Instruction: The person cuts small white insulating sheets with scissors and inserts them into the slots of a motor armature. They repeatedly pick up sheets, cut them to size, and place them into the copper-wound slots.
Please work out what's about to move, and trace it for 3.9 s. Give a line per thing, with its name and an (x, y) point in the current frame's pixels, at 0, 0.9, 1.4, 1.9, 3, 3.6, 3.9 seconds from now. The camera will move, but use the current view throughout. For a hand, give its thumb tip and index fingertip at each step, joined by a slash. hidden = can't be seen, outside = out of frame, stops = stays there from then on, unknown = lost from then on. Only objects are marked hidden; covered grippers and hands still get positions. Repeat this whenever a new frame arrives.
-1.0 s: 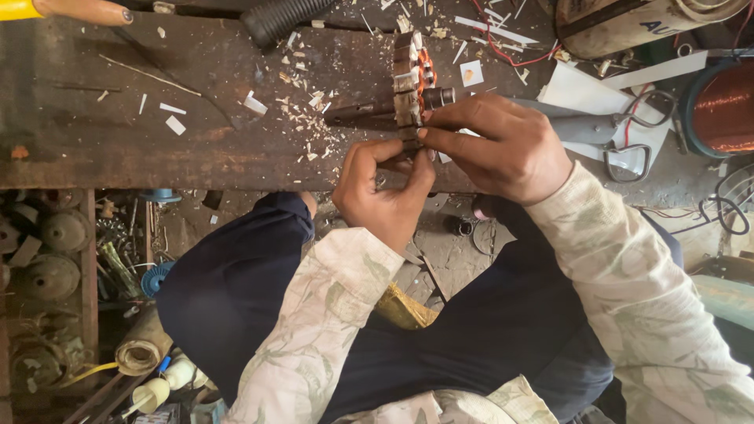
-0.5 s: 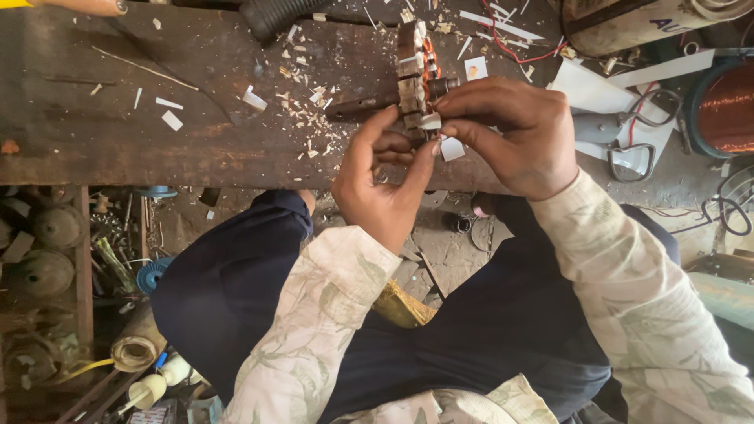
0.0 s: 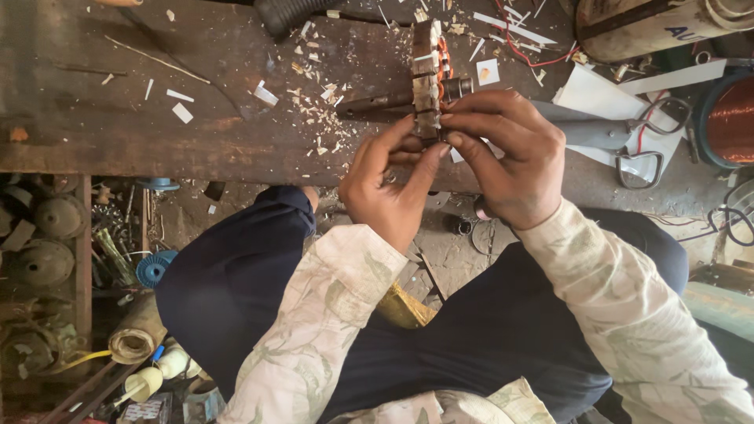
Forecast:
small white insulating sheet: hidden hidden hidden (454, 190) (538, 195) (548, 192) (549, 193)
left hand: (440, 150)/(412, 118) (440, 134)/(417, 115) (443, 134)/(392, 100) (435, 136)/(371, 93) (520, 194)/(522, 187) (538, 194)/(538, 181) (543, 194)/(540, 185)
right hand: (451, 136)/(451, 118) (506, 151)/(499, 133) (489, 165)/(489, 144) (471, 215)/(461, 194) (544, 205)/(553, 189) (569, 192)/(574, 189) (564, 193)/(573, 190)

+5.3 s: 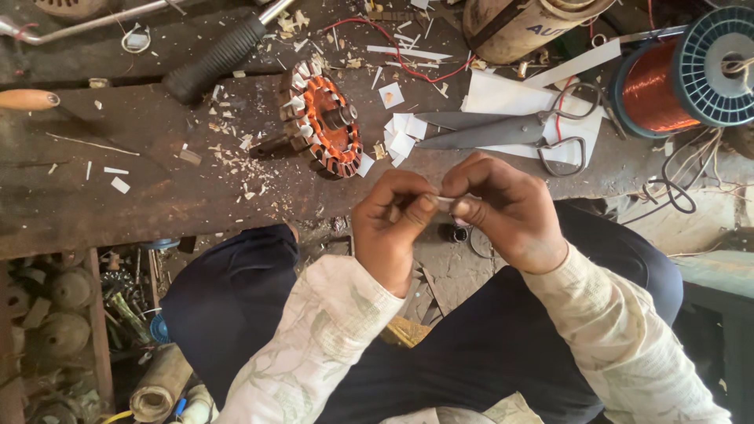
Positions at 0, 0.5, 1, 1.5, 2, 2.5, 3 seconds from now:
small white insulating sheet: (444, 201) (441, 202) (444, 206) (434, 209) (441, 212) (446, 219) (463, 226)
left hand: (433, 201)/(429, 193) (443, 213)/(433, 190) (436, 206)/(440, 196) (426, 201)/(426, 202) (429, 212)/(431, 203) (437, 215)/(441, 217) (455, 229)/(451, 231)
right hand: (452, 214)/(454, 196) (456, 204)/(455, 188) (451, 213)/(457, 207) (446, 211)/(448, 204) (458, 213)/(462, 207) (459, 213)/(461, 196) (468, 229)/(470, 216)

